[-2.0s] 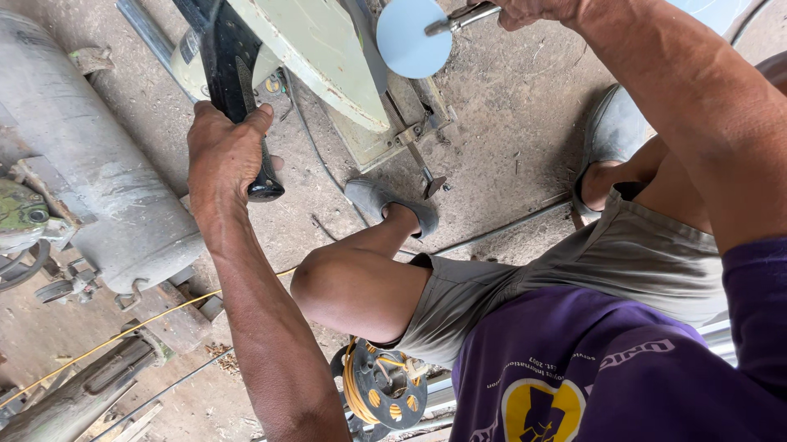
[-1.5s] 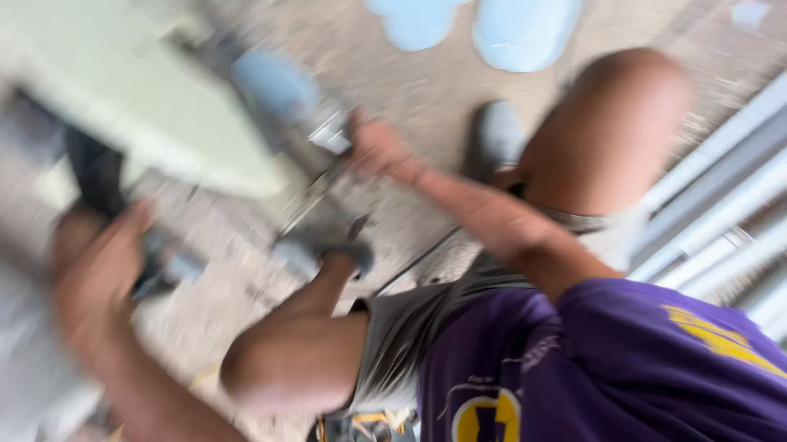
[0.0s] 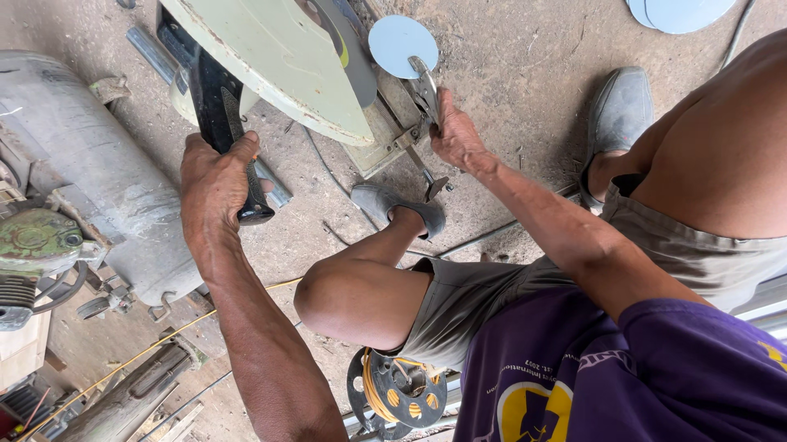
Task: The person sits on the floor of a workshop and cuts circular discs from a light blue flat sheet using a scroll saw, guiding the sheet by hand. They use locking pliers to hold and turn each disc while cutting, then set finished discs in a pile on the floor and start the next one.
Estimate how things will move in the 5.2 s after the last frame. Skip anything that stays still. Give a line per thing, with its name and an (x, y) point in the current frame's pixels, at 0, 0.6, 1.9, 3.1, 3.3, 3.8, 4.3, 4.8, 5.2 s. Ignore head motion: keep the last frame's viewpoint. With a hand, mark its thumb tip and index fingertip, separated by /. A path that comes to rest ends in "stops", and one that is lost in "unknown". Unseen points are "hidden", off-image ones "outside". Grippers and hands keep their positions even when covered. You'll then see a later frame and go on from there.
light blue metal disc: (402, 47) (390, 76) (395, 31) (389, 22) (392, 26) (384, 15) (399, 25) (378, 42) (399, 108)
locking pliers: (428, 96) (438, 119) (416, 87) (405, 82) (407, 86) (416, 67) (453, 60) (417, 96) (445, 120)
right hand: (426, 126)/(430, 103) (440, 141)/(431, 125) (425, 117)/(428, 71) (415, 125)/(408, 68) (411, 125)/(414, 71) (425, 95)/(415, 52) (469, 92)/(449, 54) (453, 122)/(427, 72) (484, 145)/(444, 112)

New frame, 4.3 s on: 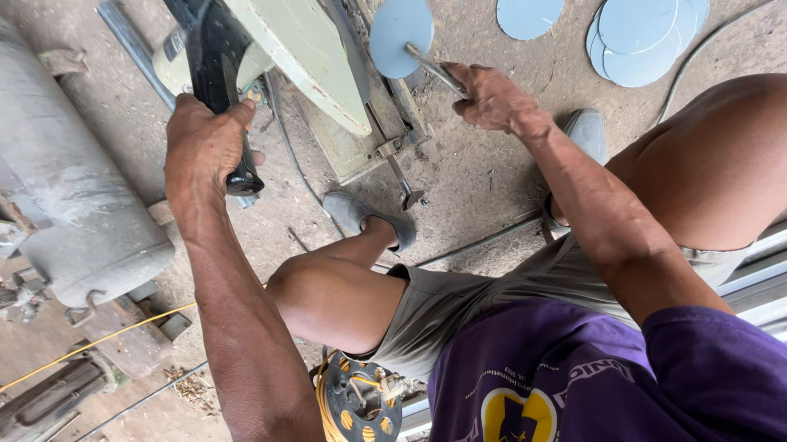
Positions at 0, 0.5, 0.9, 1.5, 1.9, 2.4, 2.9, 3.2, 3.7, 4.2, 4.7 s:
light blue metal disc: (401, 36) (378, 49) (391, 114) (404, 61) (395, 67) (378, 81) (395, 75) (392, 69) (406, 70) (391, 44) (389, 54)
locking pliers: (446, 76) (409, 105) (433, 131) (448, 101) (434, 135) (422, 135) (414, 120) (402, 120) (422, 126) (402, 96) (415, 114)
right hand: (458, 107)/(443, 70) (440, 134)/(421, 84) (467, 158)/(432, 123) (450, 134)/(448, 112) (423, 155)/(429, 140) (418, 162)/(427, 143) (417, 152)/(422, 134) (393, 150)/(404, 131) (429, 163)/(432, 119) (408, 142)/(415, 92) (434, 153)/(425, 101)

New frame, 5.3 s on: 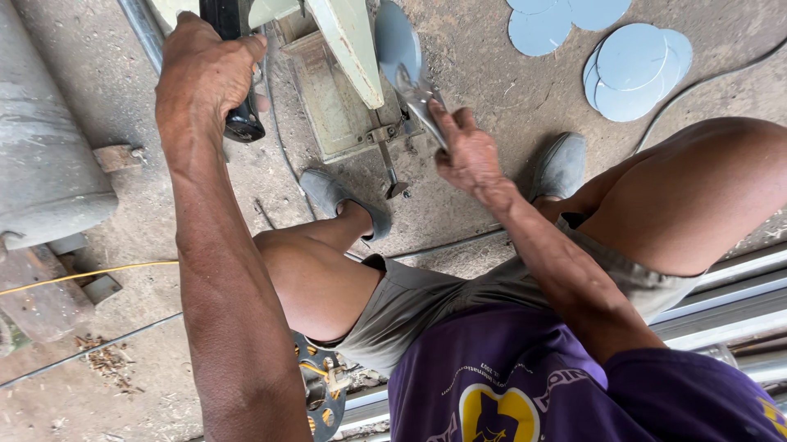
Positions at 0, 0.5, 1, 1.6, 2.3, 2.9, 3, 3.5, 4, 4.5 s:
light blue metal disc: (397, 44) (438, 26) (426, 40) (412, 37) (410, 47) (403, 21) (402, 22) (406, 26) (422, 31) (397, 25)
locking pliers: (424, 106) (467, 101) (455, 117) (429, 111) (422, 107) (407, 81) (408, 83) (437, 82) (471, 78) (410, 95)
right hand: (450, 146)/(434, 102) (458, 132)/(464, 91) (447, 147)/(441, 116) (423, 137)/(407, 115) (412, 140)/(424, 92) (405, 127)/(411, 73) (408, 127)/(414, 75) (444, 113)/(437, 79) (473, 106)/(466, 84) (415, 132)/(426, 112)

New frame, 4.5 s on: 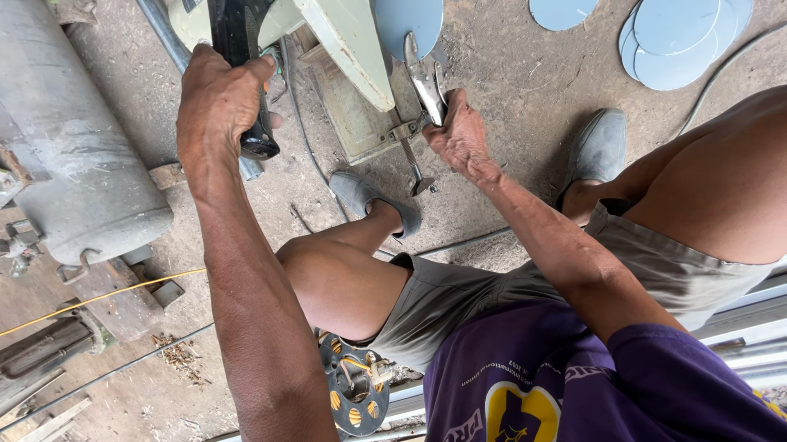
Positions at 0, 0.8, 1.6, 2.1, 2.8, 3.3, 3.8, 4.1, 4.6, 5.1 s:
light blue metal disc: (408, 18) (407, 56) (440, 25) (416, 52) (410, 32) (456, 31) (493, 6) (469, 17) (438, 23) (414, 21)
locking pliers: (428, 88) (455, 106) (460, 82) (450, 109) (441, 109) (503, 92) (525, 94) (500, 129) (449, 107) (428, 96)
left hand: (267, 58)/(242, 70) (265, 59)/(238, 68) (266, 61)/(243, 69) (269, 58)/(245, 67) (277, 43)/(264, 75) (270, 35)/(255, 36) (270, 52)/(259, 74) (264, 67)/(262, 91) (265, 64)/(240, 74) (270, 62)/(253, 67)
right hand: (436, 125)/(446, 104) (479, 132)/(482, 108) (464, 102)/(462, 100) (451, 132)/(448, 123) (434, 139)/(436, 119) (492, 114)/(498, 108) (511, 116)/(512, 100) (490, 160)/(480, 138) (432, 127)/(434, 114) (415, 117)/(423, 108)

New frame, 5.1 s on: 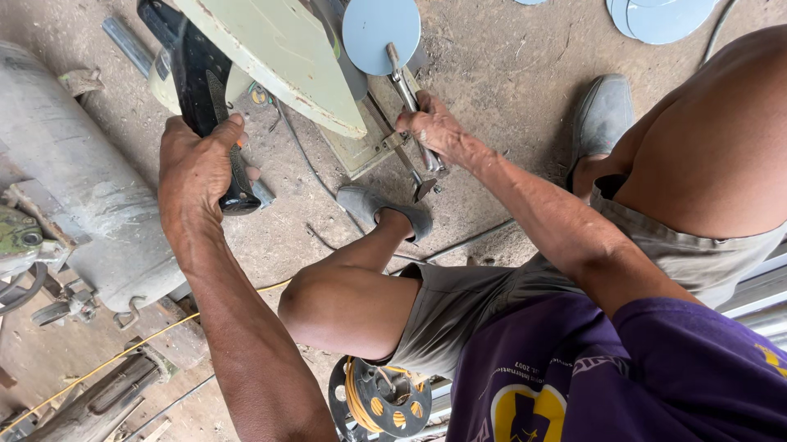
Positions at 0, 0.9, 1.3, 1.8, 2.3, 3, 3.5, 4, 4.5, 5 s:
light blue metal disc: (381, 33) (392, 30) (391, 31) (379, 25) (388, 44) (404, 29) (379, 31) (400, 40) (452, 27) (428, 72)
locking pliers: (411, 103) (428, 86) (405, 83) (391, 83) (424, 91) (439, 108) (404, 108) (465, 103) (518, 139) (467, 132)
left hand: (238, 118)/(225, 124) (239, 117)/(223, 122) (239, 114)/(224, 120) (240, 116)/(224, 120) (241, 116)/(225, 125) (243, 117)/(226, 123) (244, 119)/(230, 122) (245, 115)/(229, 126) (243, 117)/(243, 138) (245, 122)/(231, 132)
right hand: (401, 127)/(408, 116) (426, 118)/(428, 83) (400, 100)/(411, 70) (396, 127)/(400, 74) (435, 123)/(427, 91) (428, 129)/(431, 117) (391, 129)/(398, 123) (457, 127)/(460, 122) (516, 182)/(492, 161) (449, 134)/(445, 118)

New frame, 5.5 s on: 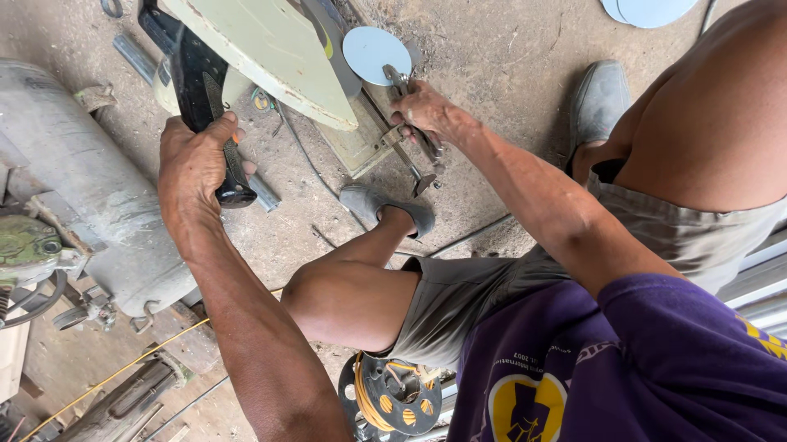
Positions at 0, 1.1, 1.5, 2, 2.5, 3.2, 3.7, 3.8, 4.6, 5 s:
light blue metal disc: (376, 55) (379, 31) (351, 50) (399, 62) (377, 45) outside (603, 52) (569, 82) (512, 126) (479, 116)
locking pliers: (409, 104) (408, 102) (392, 108) (437, 95) (400, 90) (572, 100) (659, 190) (636, 201) (583, 213) (540, 168)
left hand: (231, 114)/(222, 121) (231, 112)/(219, 115) (230, 112)/(219, 118) (230, 111)/(218, 117) (230, 112)/(220, 113) (223, 100)/(230, 131) (181, 122)/(139, 131) (292, 125)/(265, 103) (421, 123)/(416, 107) (420, 171)/(432, 144)
right hand: (391, 105)/(395, 97) (402, 114)/(412, 89) (386, 123)/(407, 106) (441, 115)/(448, 79) (401, 122)/(403, 86) (574, 110)/(538, 65) (661, 215)/(615, 147) (631, 224)/(597, 159) (581, 231)/(558, 189) (530, 190)/(543, 151)

